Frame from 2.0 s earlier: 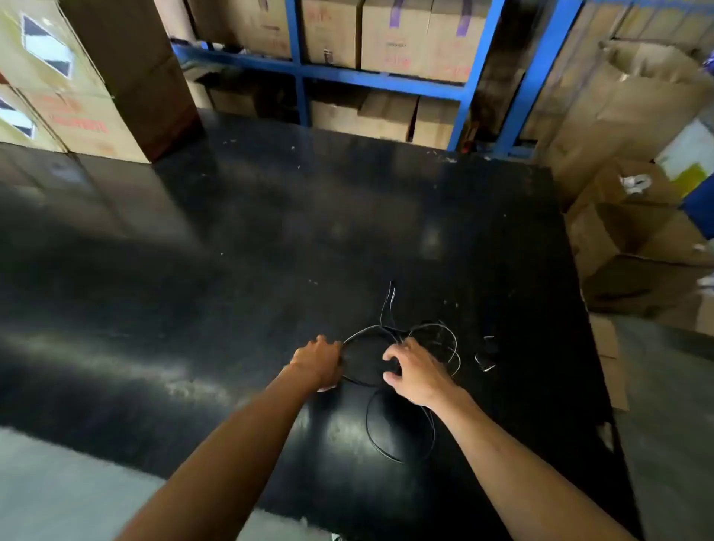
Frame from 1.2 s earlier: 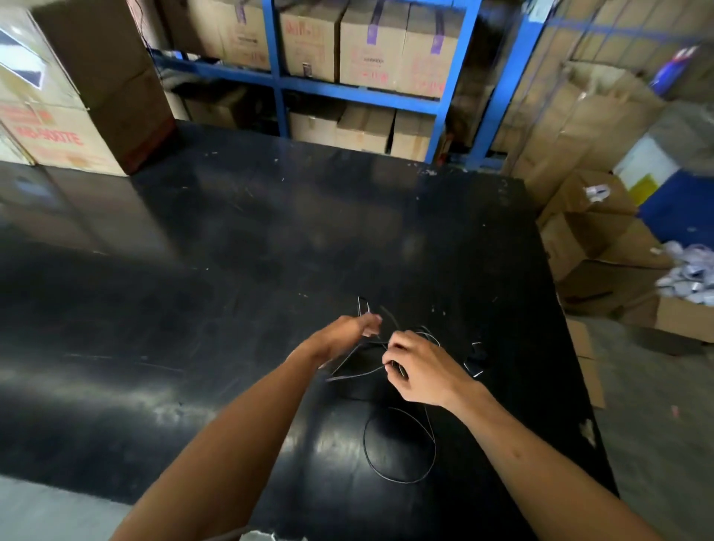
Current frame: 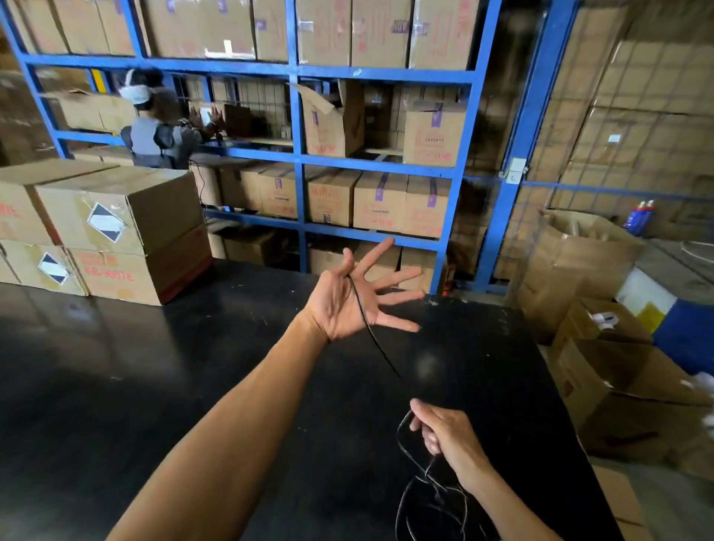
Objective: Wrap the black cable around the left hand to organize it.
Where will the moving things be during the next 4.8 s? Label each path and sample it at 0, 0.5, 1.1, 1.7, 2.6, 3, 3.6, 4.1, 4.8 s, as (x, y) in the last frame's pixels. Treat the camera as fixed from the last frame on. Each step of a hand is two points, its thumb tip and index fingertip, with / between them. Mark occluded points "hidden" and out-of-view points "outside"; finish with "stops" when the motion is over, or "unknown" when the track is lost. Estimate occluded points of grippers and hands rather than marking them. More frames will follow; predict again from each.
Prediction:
black cable: (415, 429) (406, 325) (390, 350) (381, 295) (379, 307) (399, 374) (385, 304) (402, 404) (409, 310)
left hand: (367, 250)/(407, 253) (361, 291)/(389, 307) (384, 287)/(425, 306) (346, 256)/(379, 251) (344, 264)/(381, 258) (398, 316)/(433, 344) (353, 265)/(387, 263) (414, 340)/(440, 375) (389, 267)/(429, 270)
right hand: (411, 398)/(413, 432) (420, 322)/(412, 339) (411, 345)/(427, 370) (398, 376)/(382, 389) (404, 375)/(391, 393) (414, 335)/(425, 351) (401, 382)/(389, 406) (440, 337)/(453, 333) (401, 371)/(394, 382)

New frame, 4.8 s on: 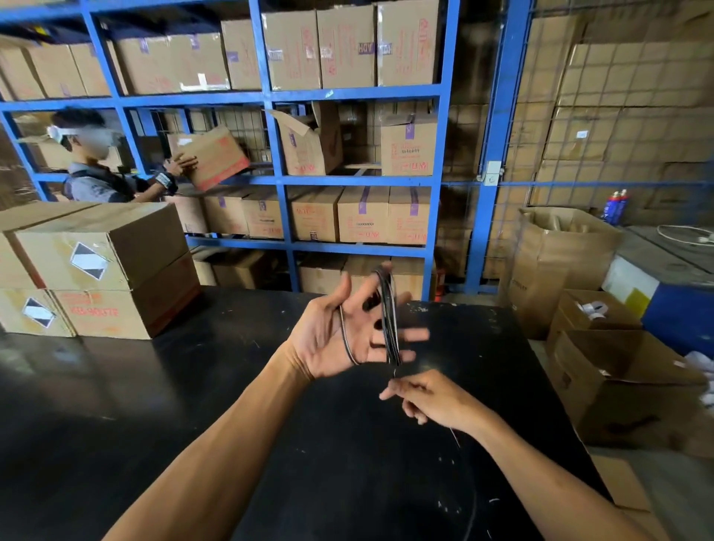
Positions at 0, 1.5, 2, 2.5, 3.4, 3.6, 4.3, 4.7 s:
black cable: (387, 321) (367, 365) (372, 335) (369, 373) (364, 346) (361, 346) (373, 356) (368, 354)
left hand: (362, 282)/(402, 281) (352, 318)/(375, 343) (351, 292)/(394, 297) (358, 324)/(383, 353) (346, 302)/(381, 325) (340, 306)/(352, 345) (352, 308)/(349, 367) (340, 308)/(351, 363)
right hand: (386, 382)/(381, 394) (397, 330)/(392, 330) (378, 388)/(374, 402) (399, 340)/(394, 337) (418, 350)/(415, 346) (431, 324)/(426, 323) (398, 320)/(378, 323) (389, 336)/(380, 320)

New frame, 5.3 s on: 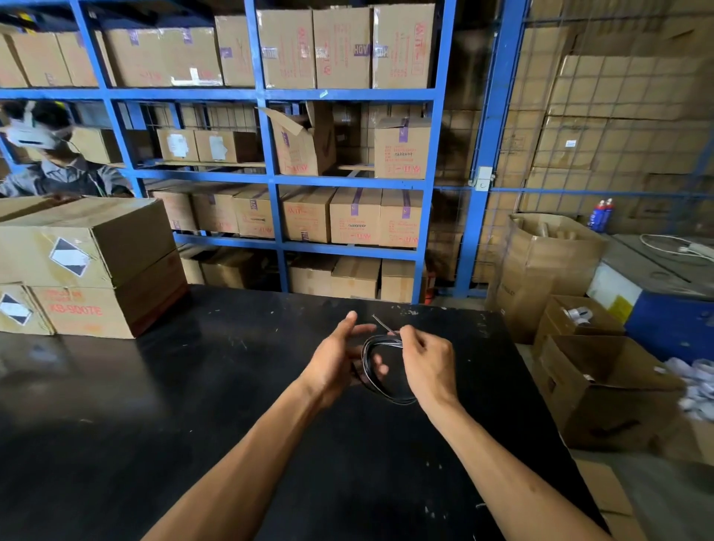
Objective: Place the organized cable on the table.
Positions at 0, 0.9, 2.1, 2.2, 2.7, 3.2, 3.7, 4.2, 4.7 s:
black cable: (387, 368) (394, 379) (400, 382) (400, 384) (396, 387) (390, 380) (387, 383) (381, 370) (405, 386)
left hand: (356, 314)/(379, 333) (380, 328)/(392, 340) (387, 354)/(391, 345) (380, 361)/(392, 352) (372, 365)/(389, 377) (383, 345)/(394, 364) (374, 338)/(394, 362) (362, 342)/(364, 351) (396, 365)/(402, 369)
right hand: (407, 327)/(392, 352) (399, 329)/(391, 337) (401, 342)/(399, 345) (401, 345)/(397, 348) (400, 345)/(397, 350) (404, 330)/(399, 348) (405, 332)/(396, 347) (390, 343)/(382, 334) (410, 352)/(405, 344)

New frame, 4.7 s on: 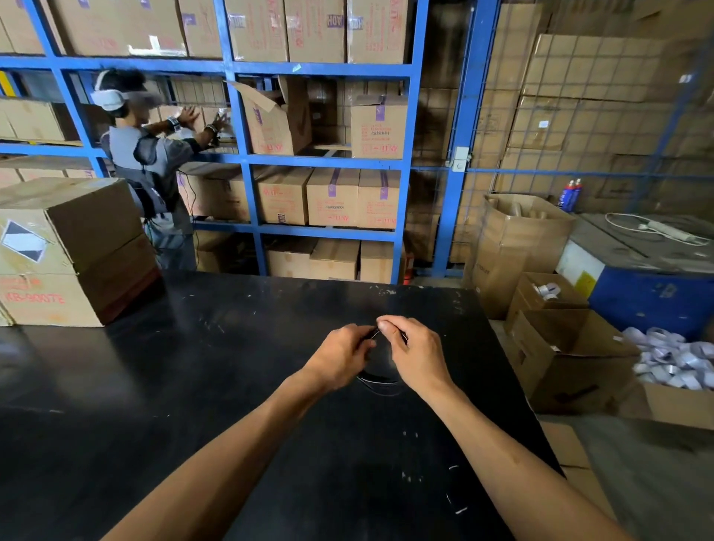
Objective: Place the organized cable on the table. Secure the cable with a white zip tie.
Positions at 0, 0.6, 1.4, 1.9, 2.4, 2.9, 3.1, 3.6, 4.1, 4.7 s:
black cable: (380, 359) (421, 422) (411, 428) (416, 429) (425, 424) (416, 409) (411, 407) (399, 404) stops
white zip tie with tag: (453, 467) (453, 467) (442, 463) (445, 406) (422, 416) (408, 399) (400, 399) (394, 399) (396, 388) (402, 369)
left hand: (372, 339)/(378, 344) (409, 396)/(409, 402) (393, 408)/(396, 419) (402, 406)/(402, 414) (414, 394)/(420, 387) (400, 384)/(407, 384) (397, 384)/(402, 389) (393, 378)/(390, 390) (393, 379)/(393, 390) (389, 371)/(398, 375)
right hand: (386, 326)/(381, 319) (437, 399)/(430, 392) (455, 478)/(457, 464) (465, 408)/(449, 396) (432, 384)/(427, 365) (421, 366)/(407, 358) (416, 364)/(402, 351) (405, 379)/(395, 379) (404, 390)/(399, 380) (409, 367)/(413, 349)

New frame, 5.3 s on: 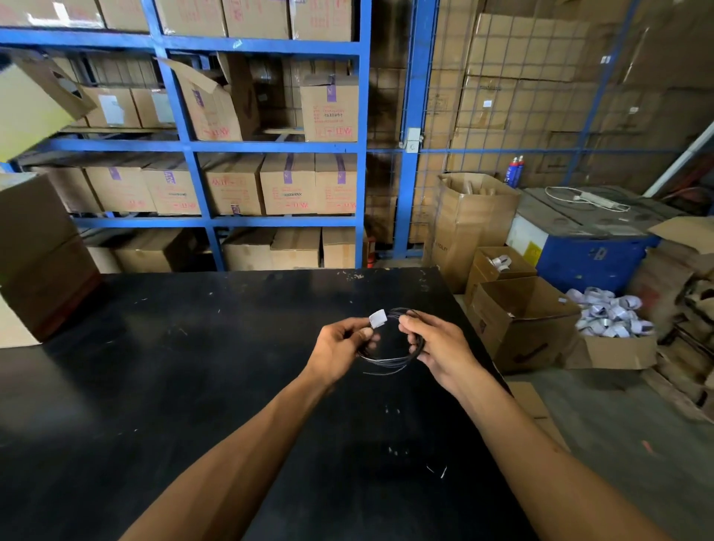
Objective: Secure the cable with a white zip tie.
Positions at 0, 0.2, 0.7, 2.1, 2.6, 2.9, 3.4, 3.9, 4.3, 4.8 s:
black cable: (392, 340) (391, 341) (395, 335) (373, 350) (378, 350) (376, 348) (380, 335) (382, 341) (385, 355) (389, 376)
white zip tie with tag: (378, 319) (384, 322) (397, 311) (399, 347) (402, 355) (399, 354) (395, 344) (398, 346) (402, 354) (403, 378)
left hand: (368, 334)/(375, 326) (374, 335)/(378, 327) (378, 334)/(385, 331) (374, 331)/(378, 323) (376, 318)/(382, 328) (370, 321)/(381, 316) (370, 310)/(380, 308) (371, 311)/(380, 323) (388, 334)/(390, 320) (381, 353)/(381, 357)
right hand: (400, 320)/(401, 315) (408, 319)/(400, 314) (428, 318)/(413, 312) (394, 324)/(385, 319) (398, 327)/(389, 313) (389, 323)/(386, 309) (395, 319)/(396, 308) (396, 321)/(395, 304) (402, 335)/(393, 314) (411, 351)/(406, 342)

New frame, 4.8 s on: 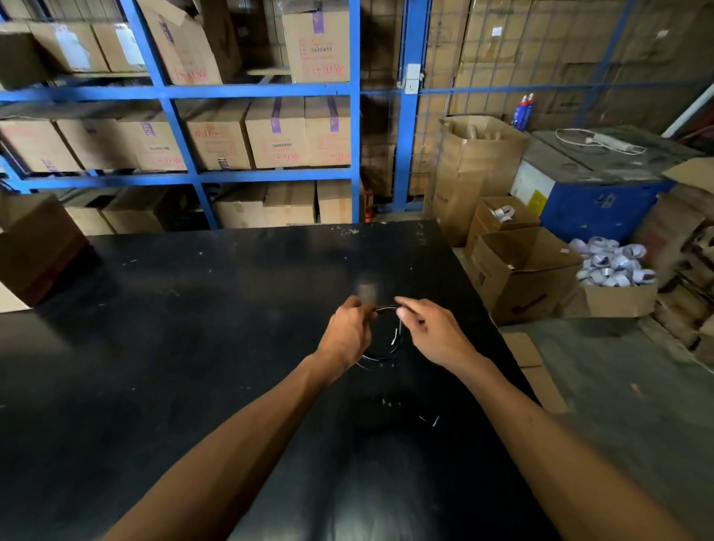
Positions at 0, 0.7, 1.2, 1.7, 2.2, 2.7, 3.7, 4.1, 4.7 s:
black cable: (379, 335) (389, 378) (382, 385) (387, 376) (383, 369) (376, 364) (383, 356) (374, 342) (382, 374)
white zip tie with tag: (394, 336) (401, 380) (395, 388) (402, 380) (398, 361) (394, 364) (399, 356) (401, 338) (398, 357)
white zip tie with tag: (433, 422) (428, 402) (412, 363) (389, 358) (384, 356) (377, 337) (388, 323) (367, 314) (364, 348)
left hand: (370, 311)/(371, 315) (378, 359)/(376, 372) (377, 362)/(374, 373) (388, 349)/(389, 356) (378, 338)/(384, 350) (368, 336)/(381, 344) (370, 332)/(384, 330) (356, 333)/(363, 325) (368, 355)/(370, 359)
right hand: (402, 309)/(398, 299) (432, 415)/(417, 385) (419, 358)/(424, 360) (400, 338)/(403, 340) (393, 346)/(382, 345) (386, 336)/(381, 331) (379, 341)/(405, 356) (400, 340)/(401, 340) (399, 358)/(400, 356)

